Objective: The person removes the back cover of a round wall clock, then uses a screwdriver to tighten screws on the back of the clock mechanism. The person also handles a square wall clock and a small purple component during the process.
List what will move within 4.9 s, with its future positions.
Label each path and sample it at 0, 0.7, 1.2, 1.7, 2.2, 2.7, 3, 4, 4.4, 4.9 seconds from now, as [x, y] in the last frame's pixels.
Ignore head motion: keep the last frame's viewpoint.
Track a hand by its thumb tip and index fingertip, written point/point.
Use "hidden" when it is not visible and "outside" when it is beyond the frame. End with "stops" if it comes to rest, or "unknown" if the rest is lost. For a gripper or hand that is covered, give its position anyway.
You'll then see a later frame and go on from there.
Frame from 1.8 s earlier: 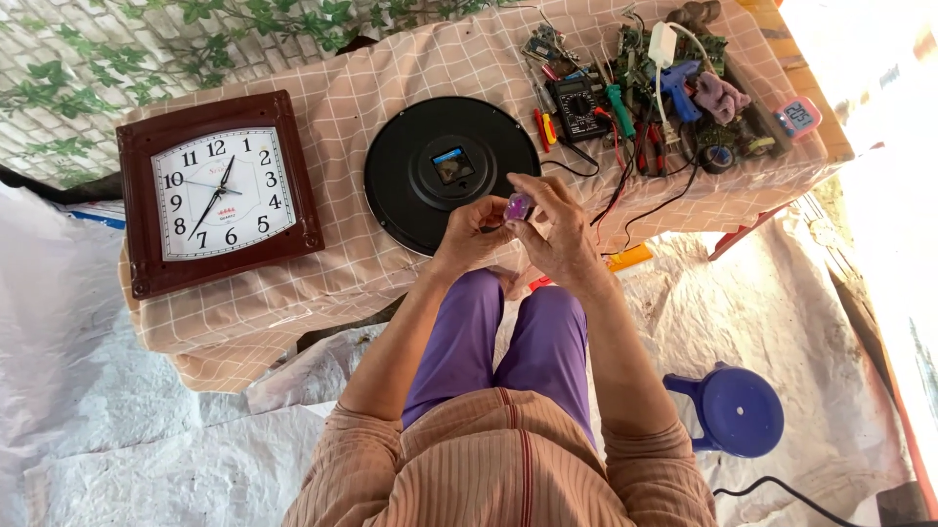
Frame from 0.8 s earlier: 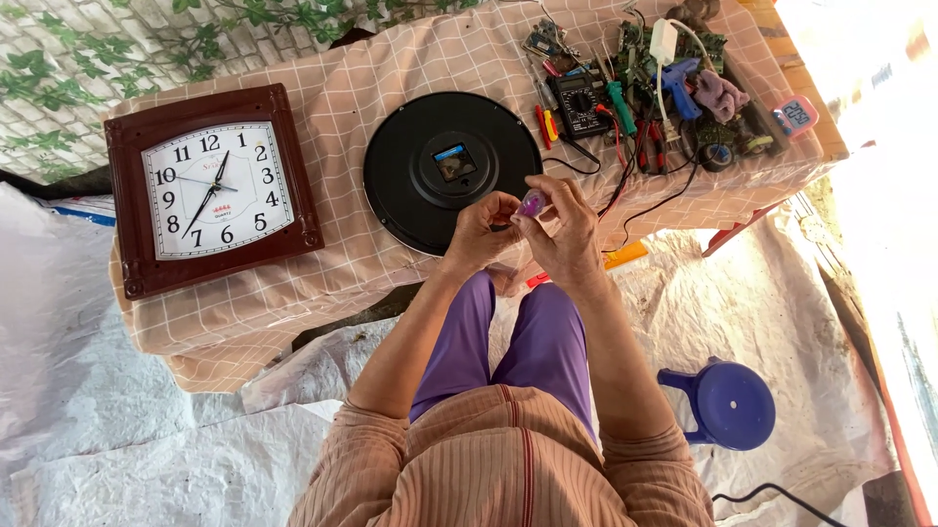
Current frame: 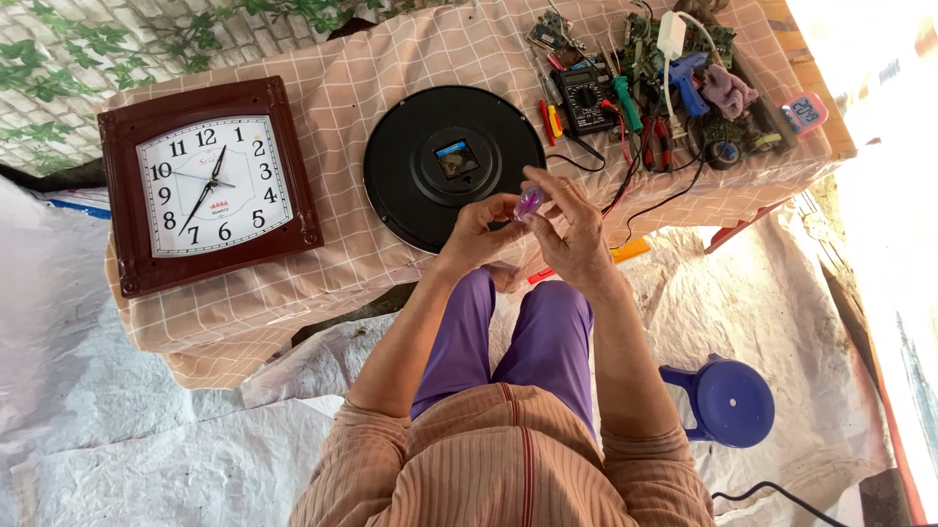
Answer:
purple-handled screwdriver: [528, 203] [534, 206] [534, 203] [531, 206] [538, 210] [552, 218] [561, 225] [582, 236] [591, 234] [572, 234]
left hand: [541, 229]/[538, 206] [538, 226]/[530, 204] [538, 226]/[529, 206] [542, 231]/[534, 203] [535, 237]/[533, 209] [500, 236]/[515, 220] [503, 231]/[507, 230] [510, 224]/[508, 223] [399, 212]/[396, 211] [348, 216]/[348, 216]
right hand: [522, 212]/[524, 171] [520, 214]/[532, 180] [521, 213]/[538, 175] [520, 215]/[526, 179] [525, 218]/[528, 175] [539, 222]/[544, 181] [552, 227]/[558, 188] [574, 239]/[582, 203] [584, 236]/[597, 199] [569, 234]/[580, 202]

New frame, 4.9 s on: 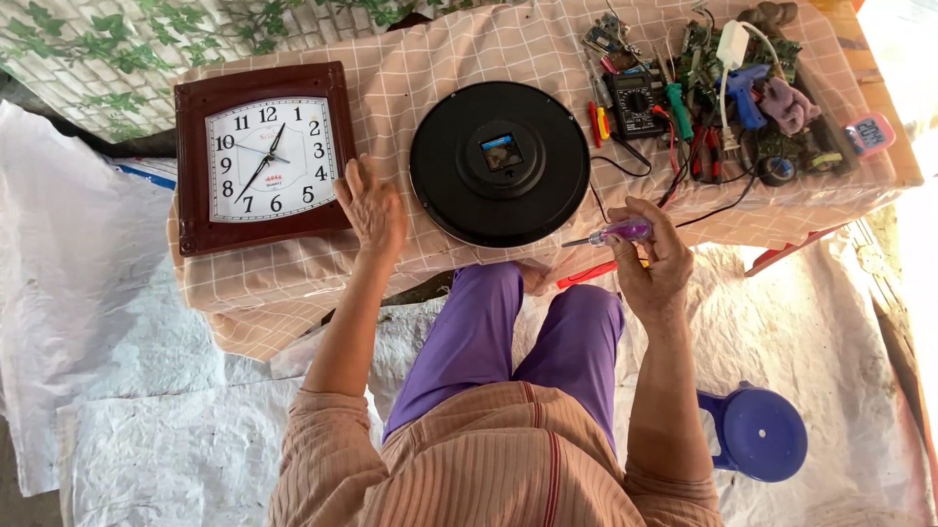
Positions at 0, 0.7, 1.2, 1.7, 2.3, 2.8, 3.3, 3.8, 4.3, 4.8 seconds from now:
purple-handled screwdriver: [616, 233] [560, 230] [527, 217] [653, 147] [621, 65] [613, 61] [617, 59] [617, 59] [601, 56] [599, 58]
left hand: [392, 201]/[392, 201] [437, 218]/[437, 207] [435, 217]/[416, 187] [505, 207]/[479, 162] [588, 109]/[594, 84] [588, 97]/[597, 88] [593, 97]/[600, 89] [593, 97]/[599, 88] [583, 98]/[590, 91] [609, 69]/[612, 42]
right hand: [612, 233]/[627, 201] [553, 235]/[563, 201] [519, 220]/[531, 186] [642, 148]/[666, 119] [613, 70]/[627, 35] [605, 60]/[620, 30] [607, 61]/[623, 30] [608, 59]/[623, 28] [593, 61]/[600, 19] [592, 68]/[597, 27]

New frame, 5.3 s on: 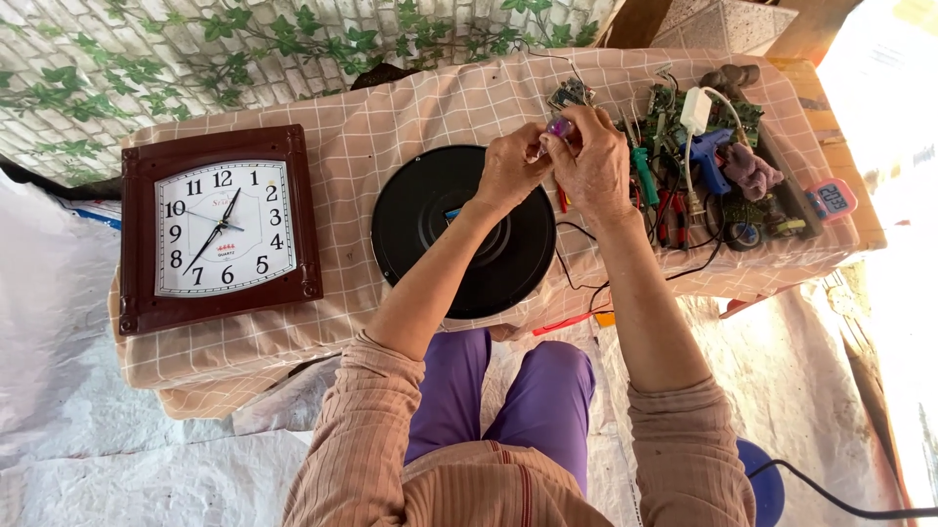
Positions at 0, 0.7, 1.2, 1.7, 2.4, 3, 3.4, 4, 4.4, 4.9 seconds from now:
left hand: [555, 155]/[558, 138] [562, 153]/[560, 146] [567, 154]/[567, 143] [569, 159]/[569, 150] [567, 155]/[568, 144] [561, 163]/[562, 128] [571, 158]/[568, 143] [572, 157]/[580, 148] [563, 161]/[567, 143] [563, 164]/[558, 148]
right hand: [544, 133]/[559, 117] [563, 143]/[551, 115] [567, 147]/[556, 116] [568, 151]/[556, 122] [564, 147]/[557, 115] [561, 137]/[557, 115] [575, 143]/[561, 114] [575, 147]/[558, 120] [568, 140]/[575, 125] [566, 139]/[569, 129]

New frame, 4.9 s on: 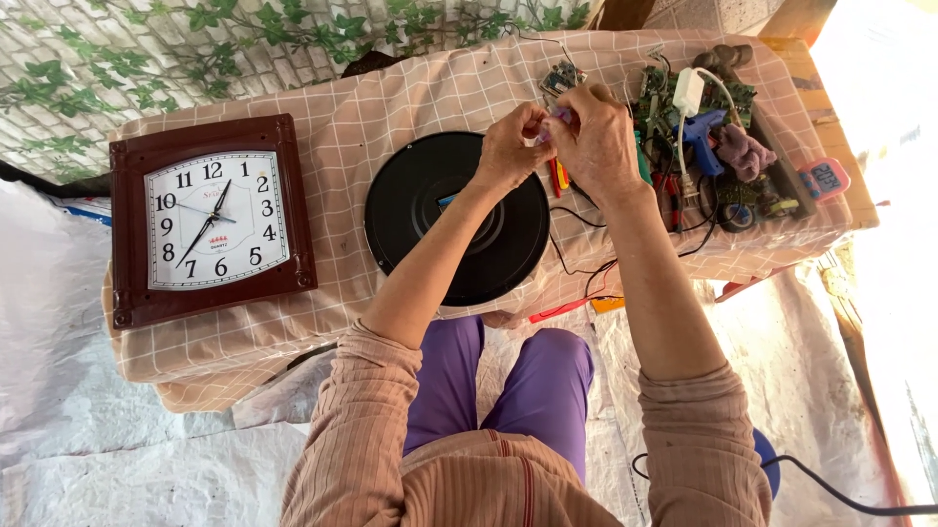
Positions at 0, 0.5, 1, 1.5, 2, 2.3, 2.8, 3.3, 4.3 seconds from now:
right hand: [556, 120]/[559, 110] [557, 124]/[561, 108] [558, 126]/[549, 105] [567, 130]/[546, 109] [562, 130]/[545, 100] [558, 130]/[541, 103] [547, 140]/[546, 91] [555, 131]/[559, 109] [544, 138]/[542, 89]

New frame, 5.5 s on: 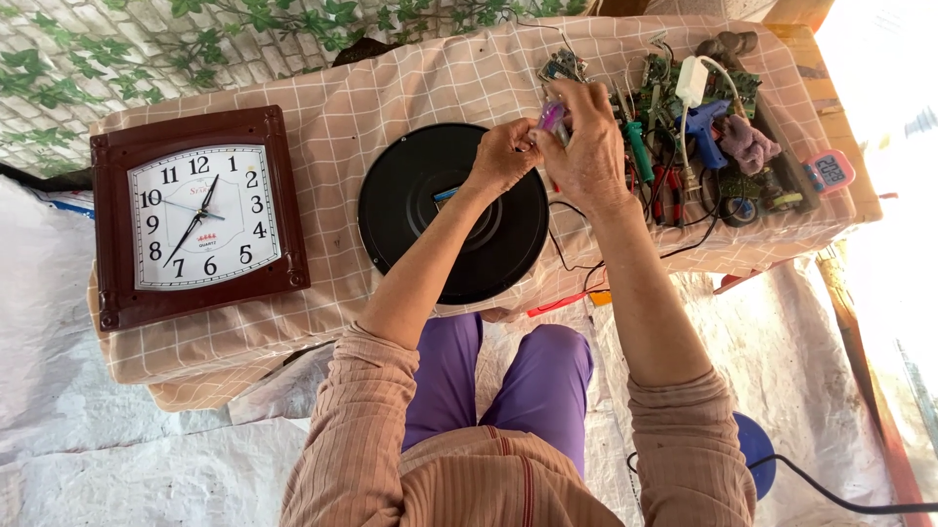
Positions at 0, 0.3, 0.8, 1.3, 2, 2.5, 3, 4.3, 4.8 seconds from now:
purple-handled screwdriver: [548, 120] [542, 121] [542, 120] [547, 126] [563, 133] [618, 198] [640, 241] [628, 261] [629, 260]
left hand: [544, 150]/[552, 136] [546, 150]/[547, 135] [543, 150]/[548, 138] [542, 157]/[547, 145] [529, 160]/[543, 131] [533, 161]/[523, 164] [528, 139]/[519, 151] [534, 158]/[523, 154] [525, 163]/[526, 164]
right hand: [538, 127]/[553, 86] [561, 129]/[537, 87] [534, 138]/[546, 91] [544, 139]/[546, 99] [561, 139]/[567, 104] [614, 206]/[637, 184] [648, 242]/[664, 238] [636, 258]/[648, 257] [636, 260]/[644, 256]

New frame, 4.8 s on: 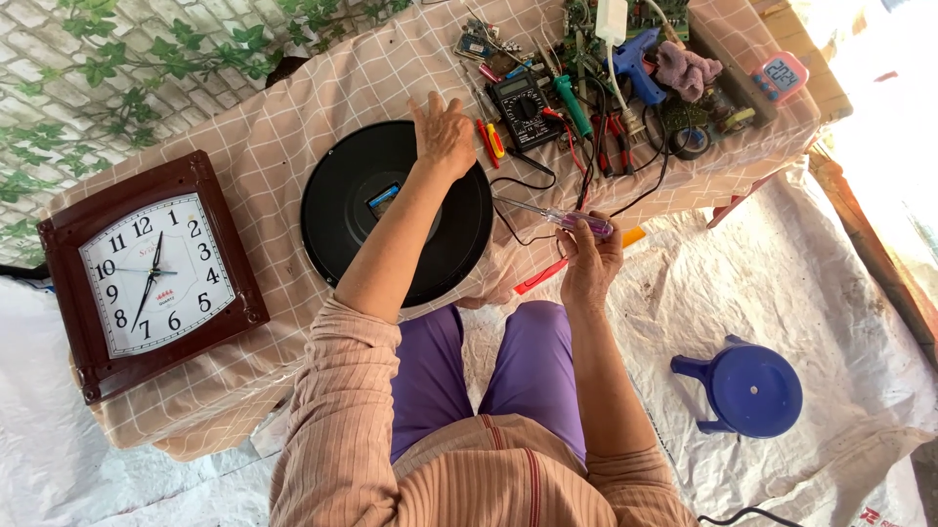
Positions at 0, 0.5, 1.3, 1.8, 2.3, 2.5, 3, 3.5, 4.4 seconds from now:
purple-handled screwdriver: [576, 222] [578, 216] [519, 224] [506, 244] [498, 262] [499, 255] [515, 233] [393, 256] [313, 283]
left hand: [459, 147]/[461, 147] [458, 136]/[449, 140] [305, 289]/[299, 295] [305, 276]/[302, 281] [325, 278]/[321, 275] [325, 276]/[308, 263] [369, 266]/[318, 251] [332, 291]/[300, 260] [328, 295]/[312, 264]
right hand: [582, 221]/[592, 215] [581, 217]/[591, 210] [540, 224]/[554, 218] [527, 244]/[542, 235] [511, 259]/[530, 249] [510, 252]/[532, 239] [523, 230]/[545, 219] [390, 257]/[402, 234] [311, 287]/[301, 264]

